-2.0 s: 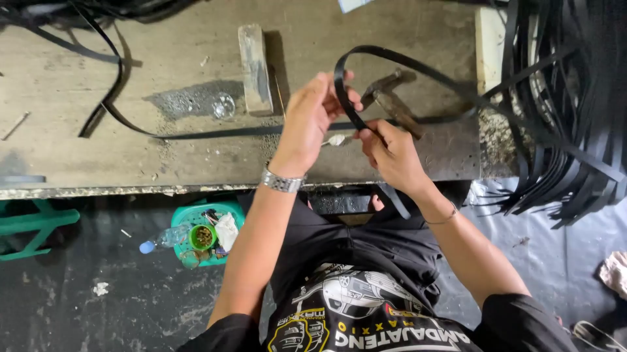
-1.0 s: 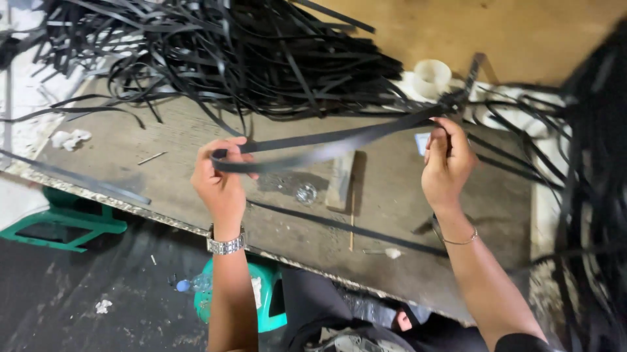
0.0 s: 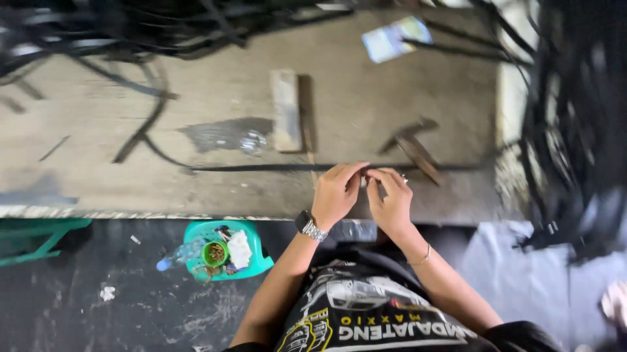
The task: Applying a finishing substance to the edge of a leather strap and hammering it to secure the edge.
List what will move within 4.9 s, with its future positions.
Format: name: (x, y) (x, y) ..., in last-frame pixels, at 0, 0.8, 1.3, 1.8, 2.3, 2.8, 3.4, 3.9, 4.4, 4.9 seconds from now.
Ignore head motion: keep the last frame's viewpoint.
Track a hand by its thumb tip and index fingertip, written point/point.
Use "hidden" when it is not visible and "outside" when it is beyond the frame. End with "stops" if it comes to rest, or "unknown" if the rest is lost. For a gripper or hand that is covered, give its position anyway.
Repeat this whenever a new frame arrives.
black leather strap with punched holes: (392, 167) (392, 167) (392, 167) (377, 168) (382, 167) (390, 167) (421, 165) (437, 167) (414, 169) (408, 170)
hammer with wooden handle: (413, 149) (407, 135) (402, 124) stops
left hand: (356, 172)/(369, 165) (396, 194)/(397, 197) (345, 186)/(356, 181) (344, 188)/(347, 182) (280, 164)/(278, 164) (282, 164)/(282, 168) (428, 182)/(438, 177) (450, 174)/(460, 168) (462, 169)/(474, 166) (455, 172)/(465, 165)
right hand: (373, 177)/(367, 173) (413, 147)/(422, 136) (377, 175)/(377, 164) (376, 173)/(372, 165) (375, 173)/(370, 164) (378, 174)/(375, 165) (479, 162)/(484, 155) (525, 173)/(533, 157) (565, 171)/(580, 159) (586, 161)/(589, 146)

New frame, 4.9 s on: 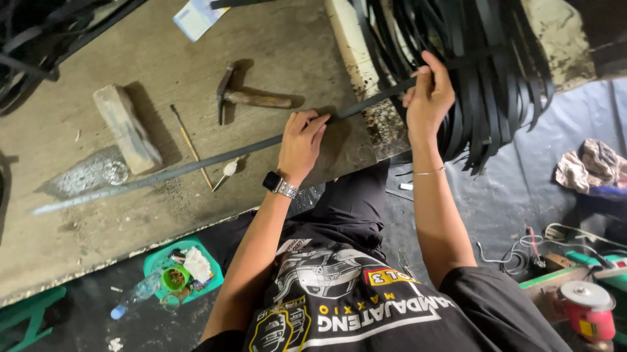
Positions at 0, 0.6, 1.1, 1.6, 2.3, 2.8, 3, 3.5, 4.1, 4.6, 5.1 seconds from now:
black leather strap with punched holes: (279, 139) (306, 130) (303, 131) (305, 128) (307, 122) stops
black leather strap: hidden hidden hidden hidden (412, 132) (412, 154) (410, 150) (411, 156) (413, 151) (413, 164) (410, 181)
left hand: (322, 125)/(327, 115) (352, 115)/(355, 105) (352, 113)/(354, 107) (381, 126)/(382, 119) (411, 150)/(409, 144) (408, 151)/(405, 149) (405, 152)/(399, 153) (415, 156)/(402, 157) (415, 161)/(404, 157) (414, 166)/(403, 161) (417, 166)/(399, 170)
right hand: (424, 72)/(422, 54) (411, 98)/(404, 81) (426, 83)/(428, 58) (407, 154)/(404, 142) (425, 169)/(428, 153) (419, 175)/(414, 166) (418, 172)/(411, 166) (412, 173)/(411, 167) (416, 166)/(413, 163) (412, 177)/(411, 177) (408, 188)/(407, 193)

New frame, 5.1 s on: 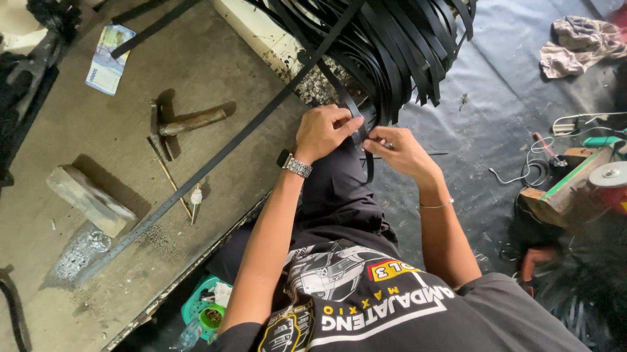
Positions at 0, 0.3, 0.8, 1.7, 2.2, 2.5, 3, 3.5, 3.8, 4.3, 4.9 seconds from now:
black leather strap: (364, 137) (370, 145) (373, 148) (371, 149) (385, 162) (394, 173) (352, 131) (250, 171) (240, 180) (241, 183) (275, 152)
left hand: (362, 120)/(349, 131) (365, 127)/(351, 127) (360, 118)/(349, 127) (357, 117)/(350, 128) (356, 115)/(356, 114) (355, 101)/(355, 113) (227, 161)/(233, 153) (133, 271)/(168, 257) (154, 259)/(159, 260) (168, 233)/(171, 229) (155, 242)/(162, 237)
right hand: (366, 145)/(369, 150) (367, 160)/(379, 168) (368, 148)/(375, 164) (365, 153)/(373, 169) (383, 171)/(383, 184) (393, 181)/(399, 191) (322, 129)/(321, 138) (196, 199)/(203, 197) (182, 212)/(192, 210) (192, 212)/(206, 206) (279, 127)/(300, 132)

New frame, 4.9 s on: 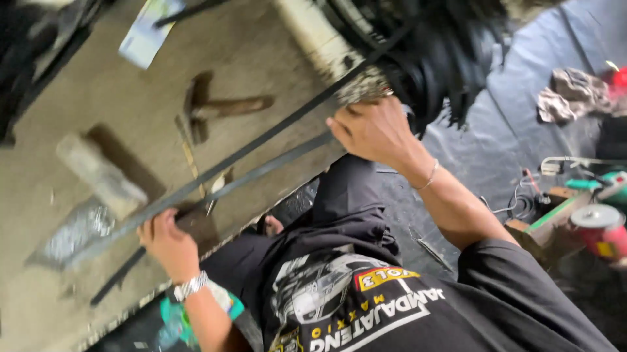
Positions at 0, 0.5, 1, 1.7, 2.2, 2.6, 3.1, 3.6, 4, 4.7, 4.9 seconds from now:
black leather strap: (313, 145) (322, 137) (347, 106) (297, 128) (299, 120) (276, 146) (275, 162) (278, 153) (283, 143) (291, 137) (289, 140)
metal punch with white wrapped grip: (217, 188) (217, 188) (217, 188) (217, 188) (217, 188) (217, 188) (217, 188) (217, 188) (217, 188) (209, 152) (192, 145)
left hand: (165, 215)/(173, 211) (197, 184)/(196, 173) (334, 105)/(335, 110) (350, 98)/(355, 94) (251, 163)/(254, 154) (172, 202)/(165, 193) (194, 218)/(181, 217) (192, 217)/(190, 213) (203, 208)/(198, 202) stops
right hand: (333, 119)/(352, 128) (359, 91)/(378, 112) (423, 54)/(431, 75) (376, 77)/(378, 75) (285, 144)/(277, 137) (258, 156)/(254, 150) (259, 176)/(258, 170) (268, 162)/(265, 160) (271, 154)/(263, 150) (216, 142)/(209, 146) (200, 144)/(194, 137)

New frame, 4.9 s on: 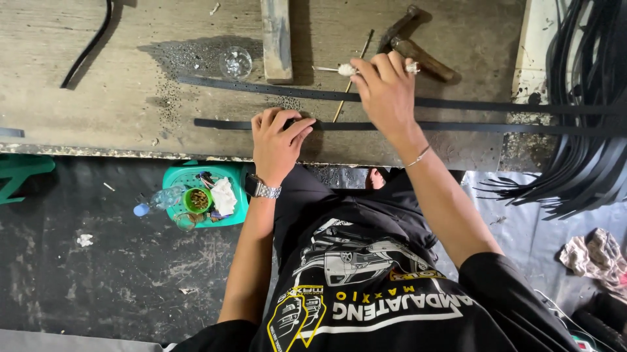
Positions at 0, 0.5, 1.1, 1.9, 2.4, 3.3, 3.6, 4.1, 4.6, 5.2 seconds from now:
black leather strap with punched holes: (426, 103) (426, 103) (426, 103) (426, 103) (426, 104) (436, 108) (449, 107) stops
black leather strap: (436, 126) (432, 125) (433, 125) (434, 124) (440, 125) (438, 125) (431, 124) (432, 125) (434, 126) (475, 123)
metal punch with white wrapped grip: (343, 69) (341, 44) stops
thin wooden stick: (353, 77) (350, 74) (350, 45) (350, 61) (370, 84) stops
left hand: (310, 125)/(313, 121) (306, 122)/(312, 109) (307, 122)/(314, 103) (306, 122)/(313, 103) (310, 122)/(312, 101) (314, 122)/(318, 99) (328, 125)/(333, 100) (333, 127)/(335, 104) (333, 126)/(341, 107) (338, 128)/(346, 112)
right hand: (351, 73)/(354, 64) (349, 80)/(356, 98) (356, 49)/(358, 66) (352, 66)/(358, 88) (374, 117)/(379, 100) (411, 125)/(417, 104) (427, 126)/(435, 106) (407, 143)/(414, 114) (409, 124)/(409, 119) (443, 122)/(444, 119)

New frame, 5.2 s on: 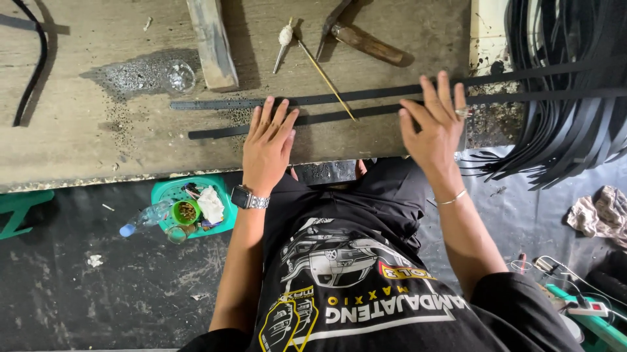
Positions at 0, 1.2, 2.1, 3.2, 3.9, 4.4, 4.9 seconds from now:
black leather strap with punched holes: (416, 89) (397, 91) (397, 99) (410, 104) (409, 103) (407, 104) (400, 104)
black leather strap: (431, 104) (403, 109) (406, 112) (409, 113) (408, 112) (406, 113) (395, 114)
left hand: (293, 128)/(297, 111) (239, 125)/(246, 123) (249, 130)/(250, 120) (251, 130)/(253, 122) stops
right hand: (402, 106)/(403, 103) (272, 108)/(273, 96) (277, 125)/(279, 116) (300, 125)/(294, 115) stops

